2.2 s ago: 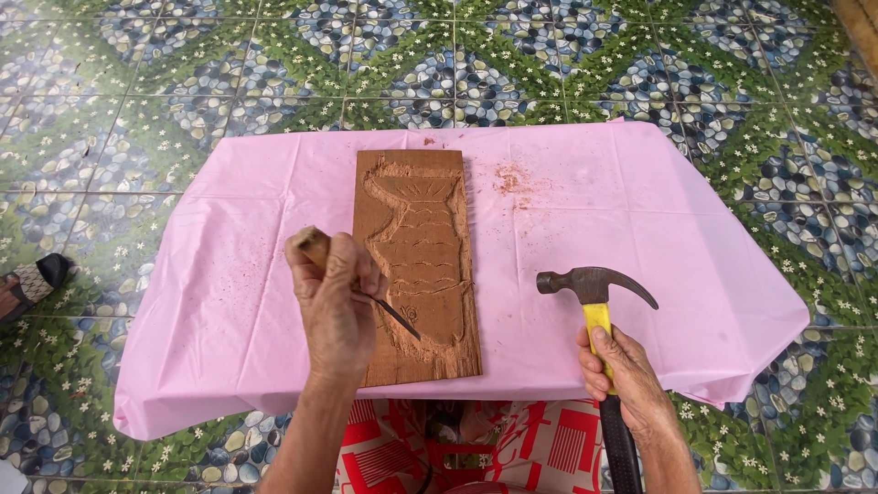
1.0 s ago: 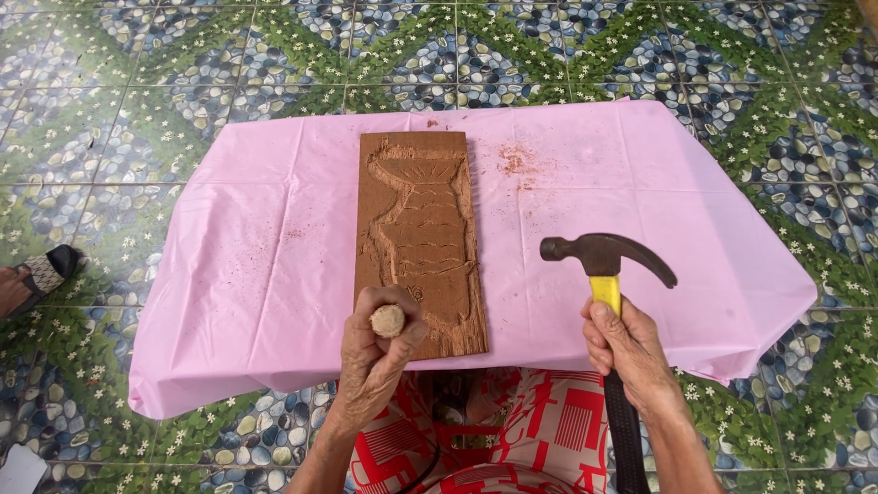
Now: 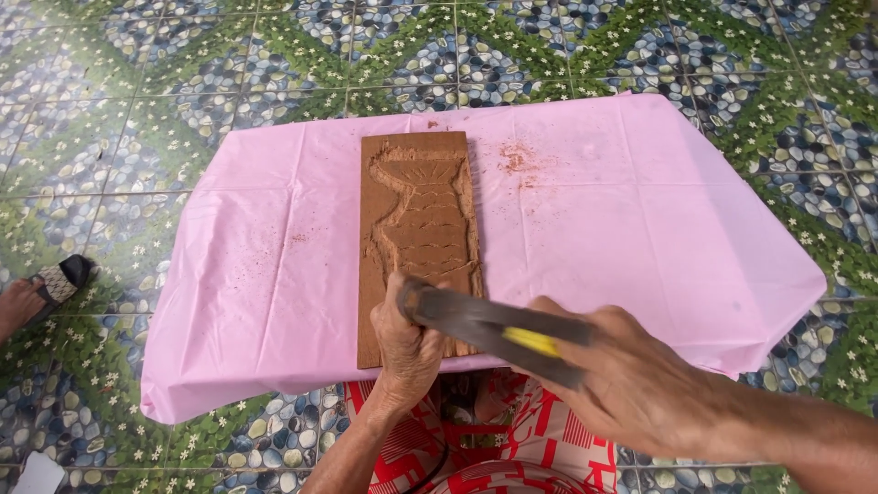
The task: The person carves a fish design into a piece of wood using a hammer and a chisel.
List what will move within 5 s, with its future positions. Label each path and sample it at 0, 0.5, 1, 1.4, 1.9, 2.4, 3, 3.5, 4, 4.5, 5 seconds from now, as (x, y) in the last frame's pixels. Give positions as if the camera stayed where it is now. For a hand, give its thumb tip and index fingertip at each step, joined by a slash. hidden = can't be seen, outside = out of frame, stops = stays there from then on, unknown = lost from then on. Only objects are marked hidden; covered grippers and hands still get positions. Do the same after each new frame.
claw hammer with yellow and black handle: (549, 346) (617, 251) (642, 252) (647, 256) (647, 256) (647, 256) (647, 256) (647, 256) (648, 236) (659, 217) (509, 174)
wooden-handled chisel: (374, 314) (325, 307) (318, 341) (319, 337) (321, 334) (320, 330) (311, 190) (338, 176) (310, 140) (293, 159) (308, 164)
wooden board with fish carving: (418, 244) (418, 244) (418, 244) (418, 244) (409, 246) (411, 246) (434, 210) (443, 207) (414, 188) stops
left hand: (438, 301)/(425, 282) (365, 276)/(361, 283) (359, 320)/(349, 302) (367, 314)/(358, 309) (365, 310)/(359, 326) (354, 314)/(352, 288) (349, 179)/(341, 174) (363, 159)/(363, 168) (328, 95)/(319, 108) (301, 123)/(291, 129) (314, 128)/(310, 126)
right hand: (547, 362)/(510, 346) (582, 241)/(591, 216) (601, 244)/(623, 230) (476, 300)/(484, 279) (484, 275)/(478, 276) (488, 286)/(488, 262) (386, 275)/(397, 266) (363, 342)/(353, 338) (619, 238)/(644, 222) (664, 183)/(637, 205) (495, 152)/(491, 174)

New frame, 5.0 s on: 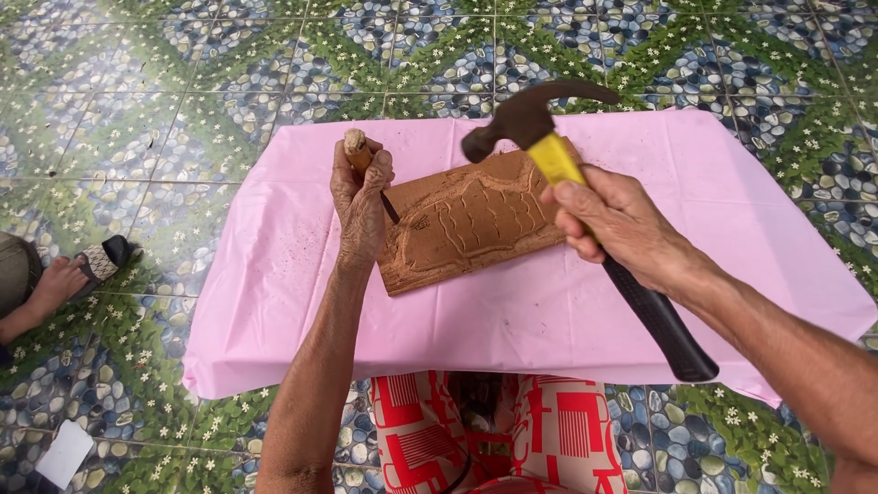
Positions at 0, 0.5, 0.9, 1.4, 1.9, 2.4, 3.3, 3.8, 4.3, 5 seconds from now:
claw hammer with yellow and black handle: (587, 209) (516, 147) (458, 120) (450, 112) (445, 111) (451, 112) (462, 115) outside (474, 111) (466, 114)
left hand: (382, 145)/(376, 142) (383, 152)/(369, 146) (387, 160)/(375, 160) (392, 160)/(380, 164) (398, 137)/(382, 163) (392, 140)/(384, 168) (395, 145)/(391, 165) (395, 141)/(385, 171) (402, 141)/(392, 167) (390, 140)/(379, 167)
right hand: (564, 182)/(556, 203) (483, 126)/(491, 153) (426, 122)/(462, 127) (417, 124)/(445, 122) (416, 115)/(450, 110) (427, 128)/(460, 130) (432, 135)/(470, 128) (412, 35)/(422, 42) (434, 114)/(469, 128) (430, 122)/(466, 125)

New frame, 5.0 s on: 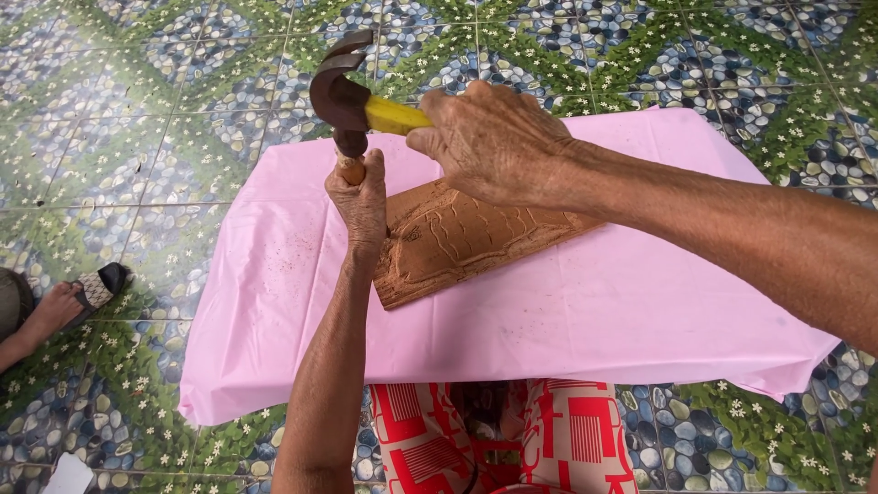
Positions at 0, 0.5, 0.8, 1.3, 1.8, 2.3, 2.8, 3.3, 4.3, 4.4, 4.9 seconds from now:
claw hammer with yellow and black handle: (443, 126) (454, 136) (445, 131) (425, 151) (418, 101) (430, 79) (455, 100) (540, 170) (544, 178) (528, 161) (458, 97)
wooden board with fish carving: (480, 226) (480, 226) (480, 226) (480, 226) (480, 226) (480, 226) (480, 226) (485, 234) (497, 252) stops
left hand: (376, 152)/(365, 180) (366, 146)/(352, 181) (370, 156)/(357, 184) (375, 150)/(371, 174) (378, 155)/(358, 187) (378, 158)/(358, 188) (377, 157)/(365, 184) (370, 163)/(371, 175) (382, 175)/(378, 186) (385, 174)/(381, 186) (385, 170)/(364, 205)
right hand: (411, 134)/(447, 135) (425, 148)/(461, 141) (411, 138)/(456, 137) (390, 161)/(429, 156) (392, 99)/(424, 123) (390, 78)/(436, 112) (424, 99)/(463, 127) (505, 157)/(526, 160) (515, 163)/(529, 180) (501, 150)/(512, 165) (419, 99)/(459, 118)

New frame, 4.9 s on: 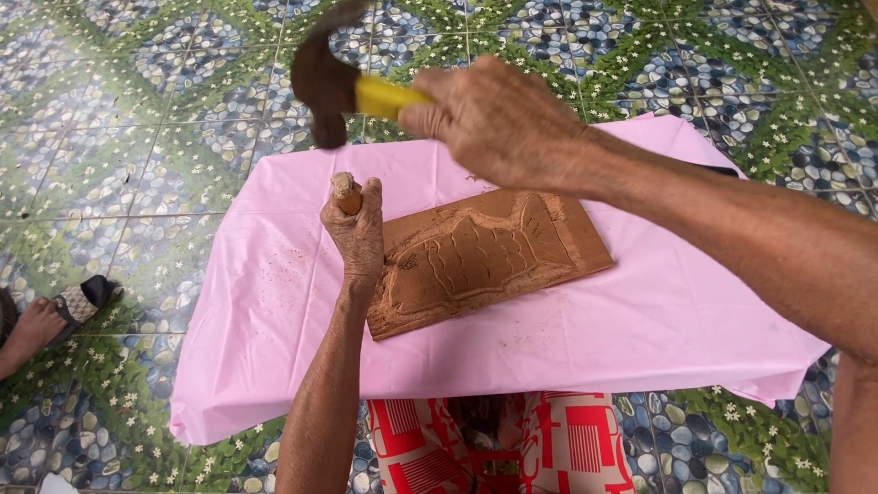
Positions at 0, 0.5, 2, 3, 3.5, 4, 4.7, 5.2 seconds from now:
claw hammer with yellow and black handle: (442, 110) (446, 96) (435, 137) (440, 137) (433, 135) (415, 88) (429, 137) (433, 135)
left hand: (374, 180)/(353, 214) (375, 182)/(365, 199) (381, 183)/(356, 211) (381, 181)/(364, 209) (379, 182)/(357, 212) (377, 180)/(363, 208) (385, 184)/(368, 214) (383, 182)/(369, 205)
right hand: (403, 112)/(443, 129) (407, 96)/(444, 124) (398, 137)/(430, 148) (399, 126)/(433, 158) (390, 122)/(414, 134) (398, 132)/(430, 158) (393, 142)/(437, 162) (398, 138)/(434, 166)

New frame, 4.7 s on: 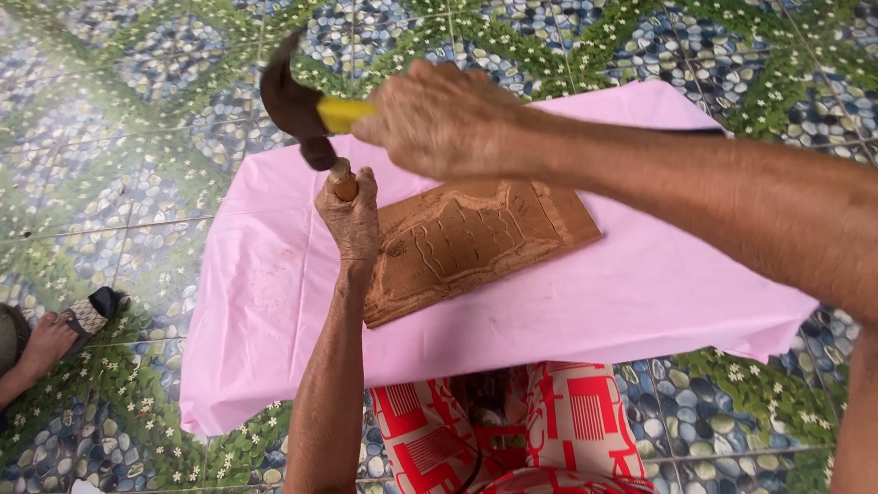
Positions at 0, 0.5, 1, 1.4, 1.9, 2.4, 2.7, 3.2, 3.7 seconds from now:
claw hammer with yellow and black handle: (398, 118) (402, 116) (413, 84) (424, 52) (413, 104) (421, 124) (507, 154) (583, 240) (588, 240)
left hand: (366, 171)/(351, 202) (363, 169)/(351, 193) (364, 176)/(347, 210) (364, 176)/(349, 207) (361, 175)/(344, 205) (368, 176)/(353, 201) (364, 179)/(358, 195) (278, 289)/(267, 256) unknown

